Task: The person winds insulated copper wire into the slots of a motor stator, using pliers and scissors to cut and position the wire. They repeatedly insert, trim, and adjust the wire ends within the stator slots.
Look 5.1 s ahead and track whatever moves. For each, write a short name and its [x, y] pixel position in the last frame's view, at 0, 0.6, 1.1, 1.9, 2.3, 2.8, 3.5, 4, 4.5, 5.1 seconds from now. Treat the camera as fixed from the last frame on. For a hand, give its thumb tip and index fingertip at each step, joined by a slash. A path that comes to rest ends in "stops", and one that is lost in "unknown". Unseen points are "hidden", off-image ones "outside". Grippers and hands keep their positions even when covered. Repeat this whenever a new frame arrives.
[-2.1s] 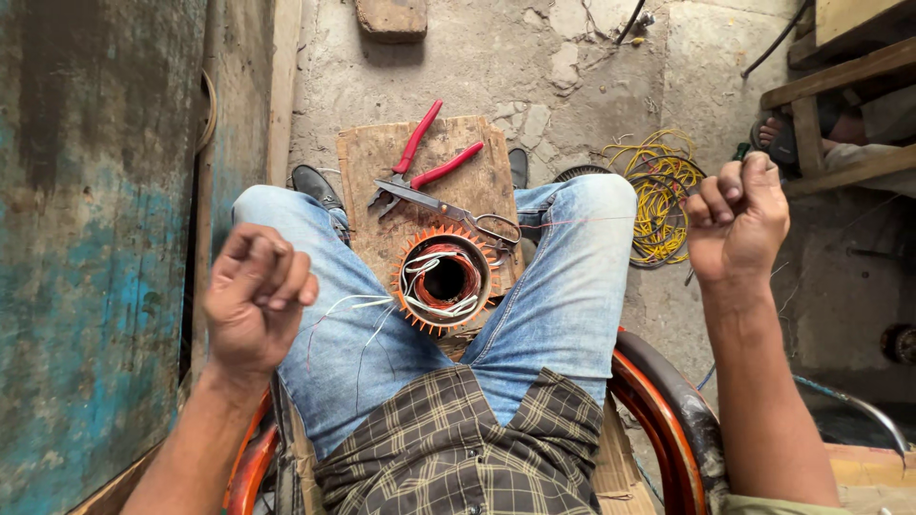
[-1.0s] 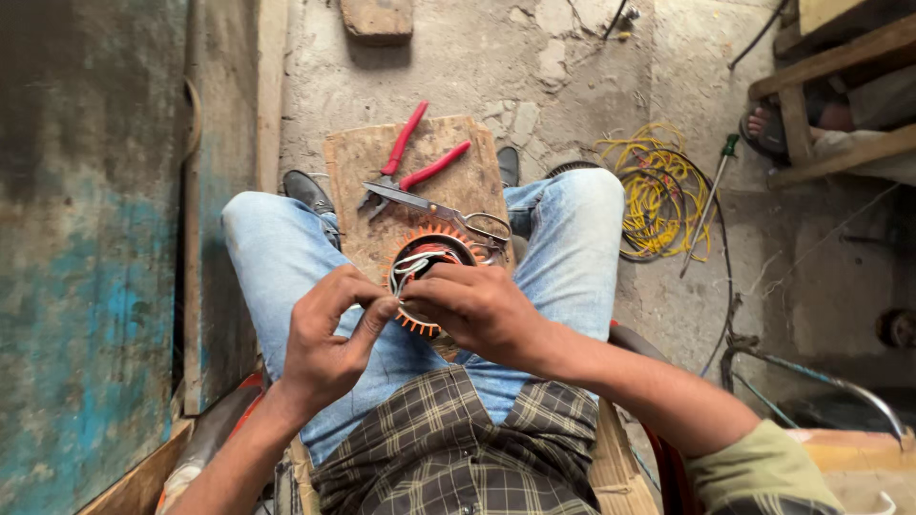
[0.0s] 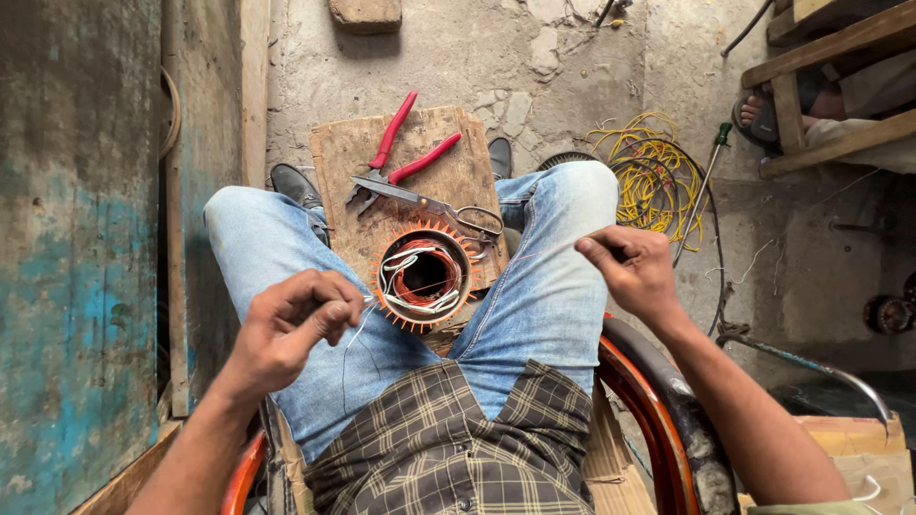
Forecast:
thin copper wire strand: [472, 273] [494, 257] [427, 307] [460, 250] [435, 234] [416, 245] [469, 238] [490, 252] [483, 224] [484, 225]
left hand: [344, 308]/[340, 317] [216, 245]/[223, 261] [391, 317]/[399, 318] [358, 299]/[366, 307] [349, 272]/[365, 275] [333, 255]/[346, 253] [436, 318]/[440, 260] [529, 312]/[532, 304] [420, 254]/[436, 230] [458, 250]/[471, 243]
right hand: [582, 245]/[583, 245] [752, 220]/[750, 225] [446, 295]/[425, 288] [578, 170]/[559, 173] [510, 200]/[495, 193] [453, 267]/[444, 262] [504, 218]/[483, 213] [489, 214]/[475, 215] [504, 200]/[498, 194] [502, 205]/[493, 201]

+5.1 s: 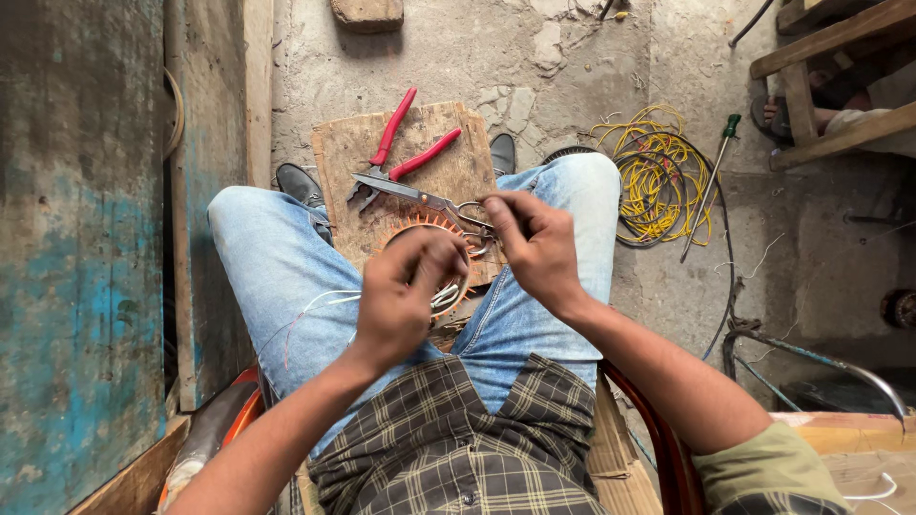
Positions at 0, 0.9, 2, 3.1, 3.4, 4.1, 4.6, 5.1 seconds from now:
thin copper wire strand: [474, 225] [424, 217] [379, 140] [398, 218] [450, 249] [502, 223] [493, 217] [457, 281]
left hand: [448, 249]/[460, 242] [371, 200]/[385, 185] [404, 219]/[423, 207] [409, 245]/[430, 246] [410, 234]/[432, 226] [420, 248]/[431, 234] [430, 259]/[439, 245] [429, 272]/[431, 264]
right hand: [492, 205]/[484, 202] [465, 250]/[456, 236] [462, 272]/[451, 254] [477, 276]/[446, 256] [471, 264]/[457, 260] [500, 230]/[489, 223] [510, 218]/[502, 215] [485, 306]/[475, 284]

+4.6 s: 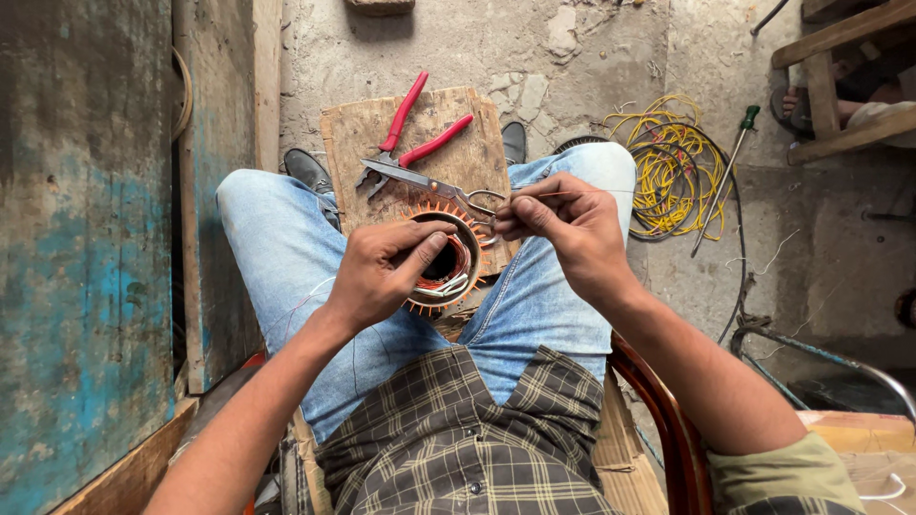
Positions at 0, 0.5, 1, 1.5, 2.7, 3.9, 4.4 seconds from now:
thin copper wire strand: [508, 202] [468, 267] [467, 250] [469, 219] [468, 219] [462, 200] [470, 248]
left hand: [441, 243]/[451, 229] [439, 256]/[442, 248] [445, 262]/[451, 252] [415, 235]/[422, 221] [412, 227]/[409, 221] [389, 203]/[400, 184] [462, 262]/[462, 248]
right hand: [526, 204]/[517, 200] [496, 293]/[487, 270] [488, 257]/[485, 244] [517, 225]/[519, 216] [525, 221]/[528, 214] [534, 209]/[540, 200] [477, 258]/[481, 241]

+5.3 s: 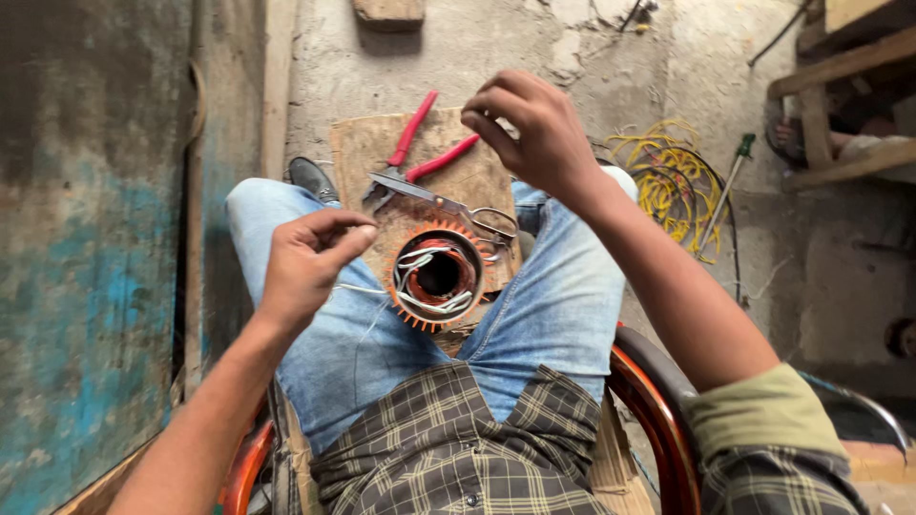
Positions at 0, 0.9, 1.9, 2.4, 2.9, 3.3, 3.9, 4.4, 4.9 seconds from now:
red-handled pliers: [405, 159] [531, 81] [492, 218] [491, 219] [492, 223] [495, 231] [502, 240] [506, 122] [474, 135]
thin copper wire strand: [401, 217] [356, 199] [448, 188] [449, 191] [449, 189] [450, 206] [446, 214] [361, 110] [383, 138]
left hand: [369, 230]/[371, 223] [336, 206]/[337, 202] [441, 191]/[448, 187] [445, 198]/[450, 197] [447, 199]/[448, 198] [443, 213]/[446, 211] [437, 219]/[442, 210] [345, 110]/[351, 107] [390, 128]/[393, 130]
right hand: [468, 124]/[473, 115] [549, 103]/[551, 119] [490, 252]/[493, 236] [486, 249]/[496, 240] [487, 251]/[499, 243] [490, 261]/[510, 267] [514, 274]/[512, 275] [500, 149]/[520, 147] [475, 167]/[495, 162]

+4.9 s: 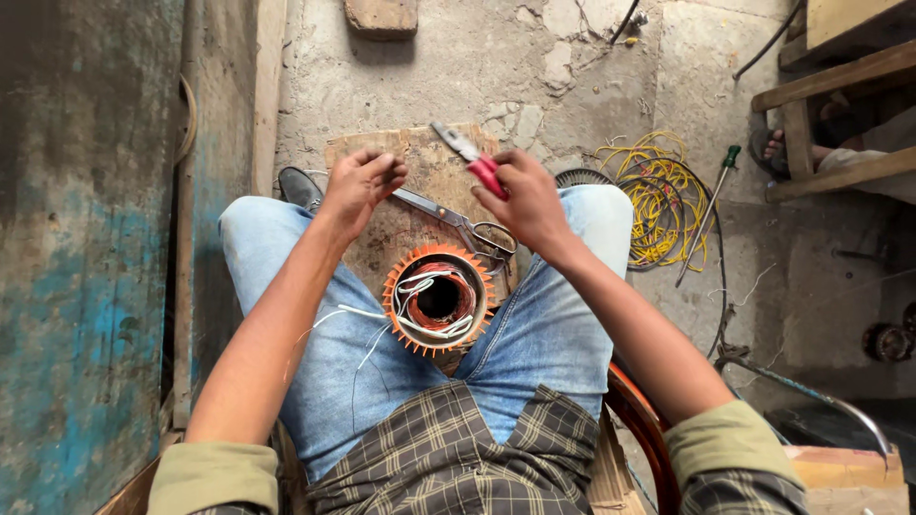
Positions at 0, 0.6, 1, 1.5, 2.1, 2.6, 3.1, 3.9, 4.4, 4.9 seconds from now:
red-handled pliers: [475, 160] [461, 174] [462, 184] stops
thin copper wire strand: [385, 170] [418, 216] [445, 252] [412, 355] [392, 375] [409, 333] [408, 348] [412, 348] [405, 348] [398, 349]
left hand: [389, 152]/[392, 153] [394, 151]/[395, 147] [437, 254]/[445, 243] [405, 373]/[413, 359] [383, 383]/[388, 374] [368, 356]/[366, 339] [303, 361]/[320, 353] [399, 364]/[399, 345] [398, 357]/[392, 345] [390, 362]/[389, 348]
right hand: [476, 193]/[495, 187] [448, 181]/[449, 165] [455, 259]/[456, 239] [421, 365]/[419, 351] [400, 381]/[399, 366] [478, 316]/[476, 308] [464, 315]/[459, 310] [430, 347]/[433, 339] [423, 350]/[419, 337] [413, 356]/[413, 340]

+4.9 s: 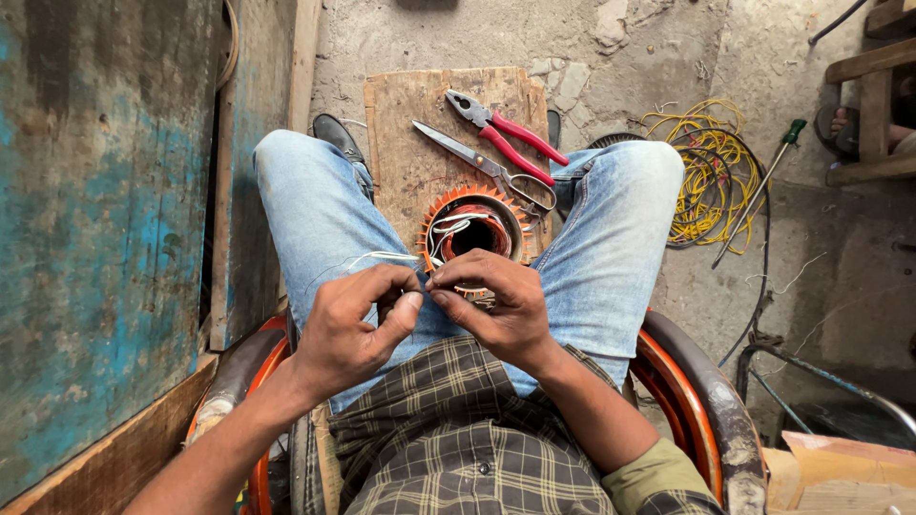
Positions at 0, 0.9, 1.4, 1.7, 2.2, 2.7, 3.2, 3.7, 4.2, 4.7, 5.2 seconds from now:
thin copper wire strand: [424, 289] [421, 290] [418, 295] [420, 295] [433, 307] [429, 310] [434, 305] [432, 305] [436, 309] [437, 315] [438, 317]
left hand: [414, 300]/[414, 287] [414, 303]/[411, 292] [414, 304]/[414, 297] [414, 309]/[413, 294] [418, 323]/[421, 307] [418, 318]/[416, 305] [416, 317]/[424, 304] [408, 319]/[425, 301] [422, 323]/[425, 311] [416, 327]/[429, 312] [418, 328]/[433, 312]
right hand: [437, 297]/[439, 280] [438, 302]/[435, 282] [436, 311]/[425, 291] [432, 305]/[429, 288] [441, 315]/[439, 317] [432, 310]/[439, 300] [443, 312]/[446, 302] [439, 312]/[443, 300] [440, 316]/[447, 304] [447, 315]/[439, 323] [439, 318]/[447, 304]

